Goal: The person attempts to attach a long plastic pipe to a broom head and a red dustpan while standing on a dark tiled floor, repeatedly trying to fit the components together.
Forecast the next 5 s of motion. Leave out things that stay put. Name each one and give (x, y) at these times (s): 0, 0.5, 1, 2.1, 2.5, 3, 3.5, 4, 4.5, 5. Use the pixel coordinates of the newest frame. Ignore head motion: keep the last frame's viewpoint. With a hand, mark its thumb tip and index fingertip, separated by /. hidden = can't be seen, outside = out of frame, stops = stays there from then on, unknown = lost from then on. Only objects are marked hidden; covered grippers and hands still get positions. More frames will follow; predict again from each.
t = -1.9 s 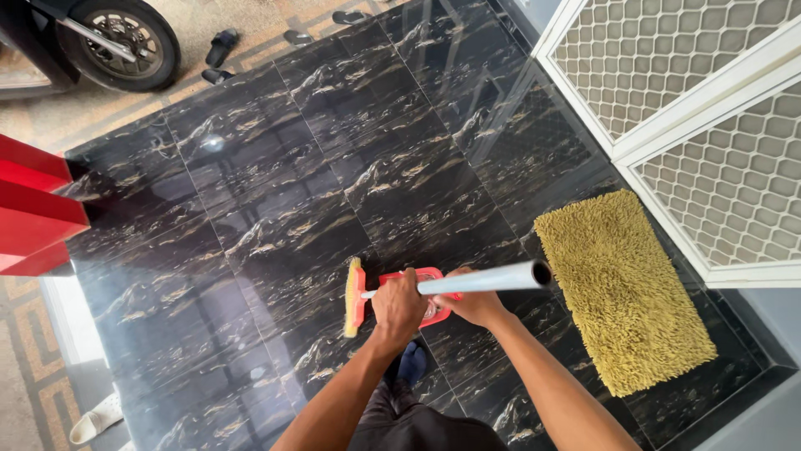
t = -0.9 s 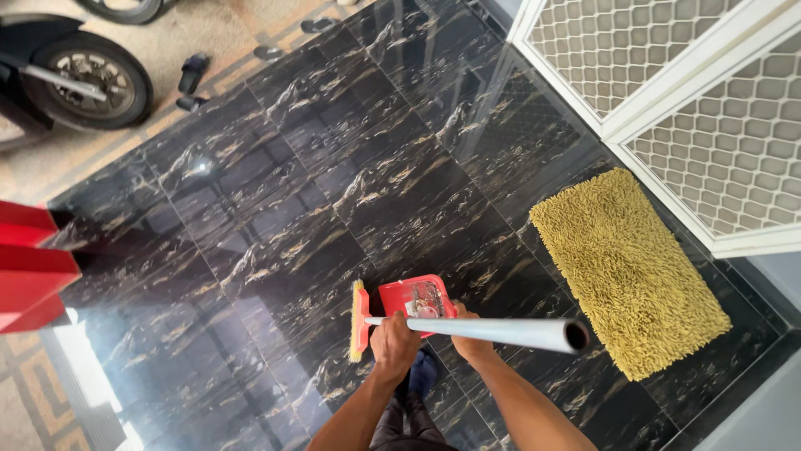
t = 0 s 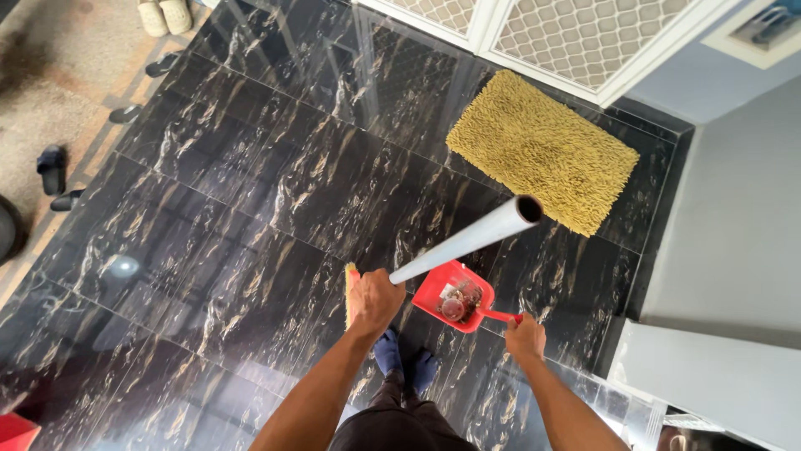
broom with grey handle and yellow bristles: (407, 272) (469, 309) (453, 299) (443, 268) (370, 238) (435, 246) (373, 208) (450, 229) (418, 171) (440, 173)
red dustpan: (454, 297) (464, 318) (453, 311) stops
left hand: (398, 275)/(386, 287) (461, 313)/(450, 310) (441, 308)/(435, 309) (448, 275)/(439, 263) (369, 246)/(356, 239) (440, 250)/(426, 250) (376, 216)/(359, 210) (453, 237)/(437, 238) (411, 179)/(397, 177) (436, 192)/(420, 194)
right hand: (511, 317)/(517, 318) (519, 343)/(525, 349) (571, 277)/(547, 264) (545, 242)/(525, 303) (453, 226)/(438, 262) (500, 220)/(477, 273) (436, 191)/(424, 226) (517, 189)/(488, 234) (490, 150)/(463, 176) (508, 110)/(474, 161)

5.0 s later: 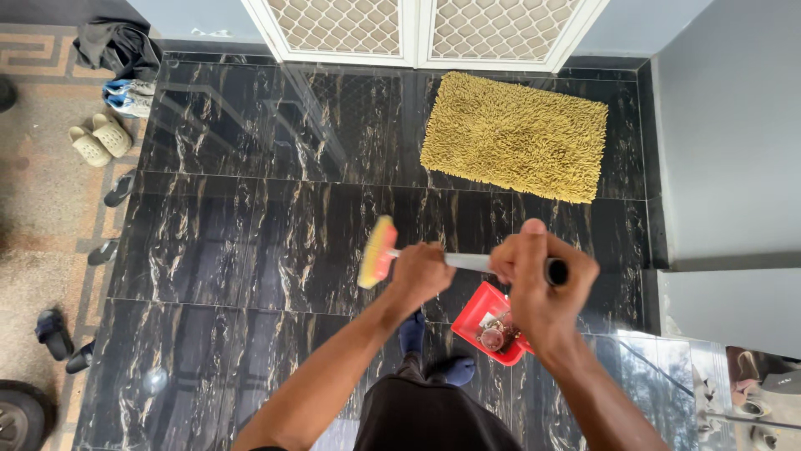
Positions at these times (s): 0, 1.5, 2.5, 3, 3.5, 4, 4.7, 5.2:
broom with grey handle and yellow bristles: (458, 261) (483, 220) (521, 249) (562, 250) (564, 299) (592, 250) (623, 296) (599, 291)
left hand: (451, 258)/(436, 264) (467, 219)/(454, 217) (515, 253)/(504, 252) (536, 249)/(534, 241) (536, 307)/(532, 290) (568, 257)/(571, 236) (586, 297)/(578, 286) (571, 286)/(575, 280)
right hand: (526, 225)/(506, 277) (540, 238)/(538, 261) (554, 234)/(537, 265) (639, 261)/(608, 297) (663, 301)/(635, 346) (679, 261)/(636, 289) (760, 295)/(703, 336) (691, 298)/(645, 326)

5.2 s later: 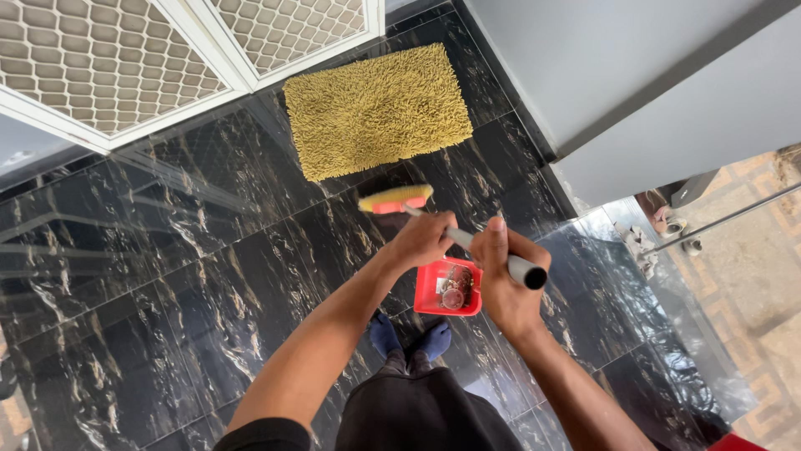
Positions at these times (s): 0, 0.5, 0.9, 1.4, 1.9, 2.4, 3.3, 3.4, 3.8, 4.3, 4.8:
broom with grey handle and yellow bristles: (458, 237) (433, 253) (386, 246) (405, 283) (366, 260) (421, 275) (389, 240) (396, 231) (369, 225) (393, 252) (422, 218)
left hand: (452, 237)/(452, 230) (423, 255)/(423, 247) (377, 240)/(373, 232) (403, 283)/(402, 277) (361, 255)/(359, 252) (418, 277)/(412, 271) (406, 241)/(395, 236) (409, 232)/(401, 230) (363, 228)/(364, 222) (398, 256)/(394, 248) (420, 213)/(421, 199)
right hand: (496, 219)/(484, 259) (495, 257)/(488, 300) (411, 242)/(408, 268) (422, 285)/(424, 314) (376, 264)/(387, 287) (462, 296)/(495, 306) (391, 190)/(418, 229) (404, 178)/(428, 221) (398, 214)/(405, 232) (412, 231)/(430, 270) (437, 292)/(461, 286)

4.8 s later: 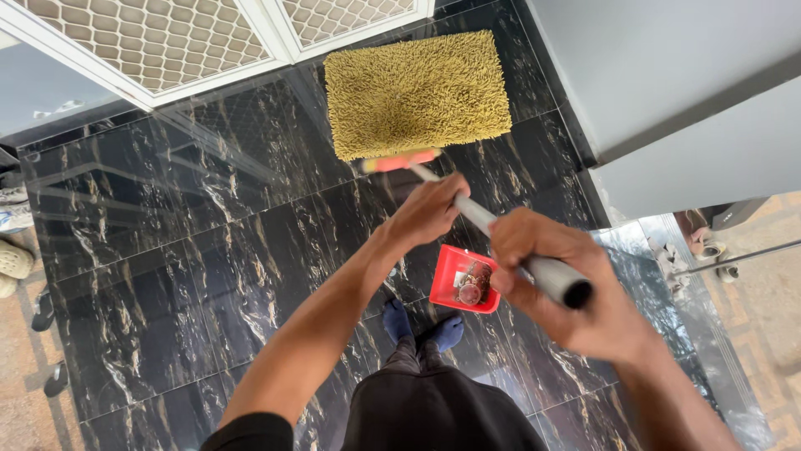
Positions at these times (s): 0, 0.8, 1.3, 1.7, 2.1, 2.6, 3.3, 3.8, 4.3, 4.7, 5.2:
broom with grey handle and yellow bristles: (468, 208) (443, 245) (424, 231) (429, 256) (462, 274) (472, 207) (461, 228) (440, 266) (378, 253) (401, 287) (480, 313)
left hand: (459, 204)/(462, 190) (447, 249)/(441, 244) (418, 225)/(413, 222) (428, 255)/(422, 240) (459, 274)/(460, 259) (478, 215)/(474, 203) (471, 231)/(462, 223) (444, 267)/(440, 260) (381, 244)/(371, 237) (404, 275)/(394, 272) (475, 291)/(465, 293)
right hand: (493, 284)/(517, 282) (448, 243)/(446, 260) (484, 286)/(498, 287) (474, 270)/(486, 292) (513, 304)/(512, 327) (464, 243)/(492, 253) (474, 252)/(471, 250) (456, 273)/(457, 286) (412, 258)/(435, 286) (423, 296)/(435, 320) (522, 346)/(525, 360)

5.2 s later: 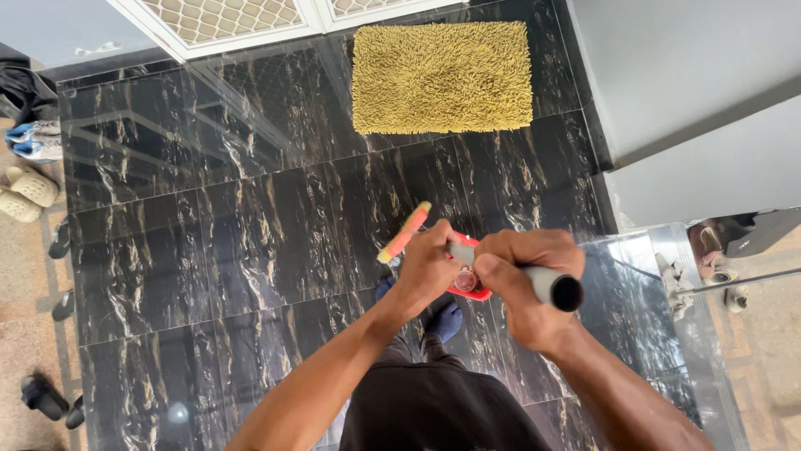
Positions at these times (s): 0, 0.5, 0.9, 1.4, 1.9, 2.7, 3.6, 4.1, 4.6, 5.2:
broom with grey handle and yellow bristles: (459, 252) (423, 244) (426, 251) (455, 209) (413, 210) (500, 208) (479, 224) (456, 266) (442, 258) (490, 318)
left hand: (463, 245)/(452, 245) (411, 248)/(406, 244) (430, 257)/(420, 250) (451, 206)/(443, 203) (400, 214)/(400, 210) (484, 208)/(487, 205) (472, 225)/(473, 222) (448, 268)/(457, 264) (433, 249)/(431, 246) (483, 306)/(488, 294)
right hand: (487, 261)/(489, 277) (501, 207)/(496, 228) (445, 181)/(463, 229) (498, 155)/(508, 214) (458, 187)/(468, 220) (520, 227)/(534, 243) (523, 203)/(518, 254) (488, 246)/(486, 295) (509, 263)/(509, 293) (530, 305)/(526, 351)

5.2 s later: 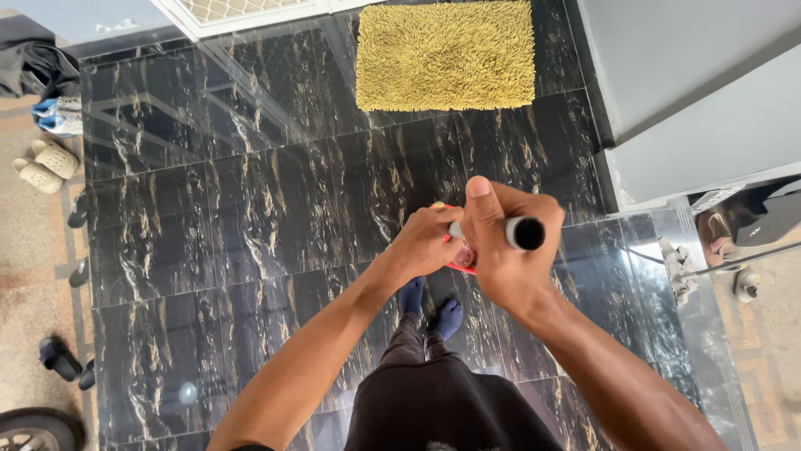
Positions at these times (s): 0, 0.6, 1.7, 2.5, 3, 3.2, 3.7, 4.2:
broom with grey handle and yellow bristles: (457, 231) (484, 248) (509, 275) (561, 276) (590, 279) (552, 273) (575, 295) (476, 274)
left hand: (459, 238)/(464, 225) (480, 251)/(488, 240) (502, 259)/(495, 258) (544, 267)/(540, 265) (563, 267)/(557, 264) (534, 264)/(528, 263) (555, 285)/(546, 278) (464, 280)/(461, 271)
right hand: (476, 180)/(478, 236) (534, 196)/(531, 248) (573, 264)/(576, 305) (636, 262)/(639, 305) (703, 287)/(702, 324) (640, 270)/(637, 302) (663, 308)/(684, 341) (551, 215)/(560, 262)

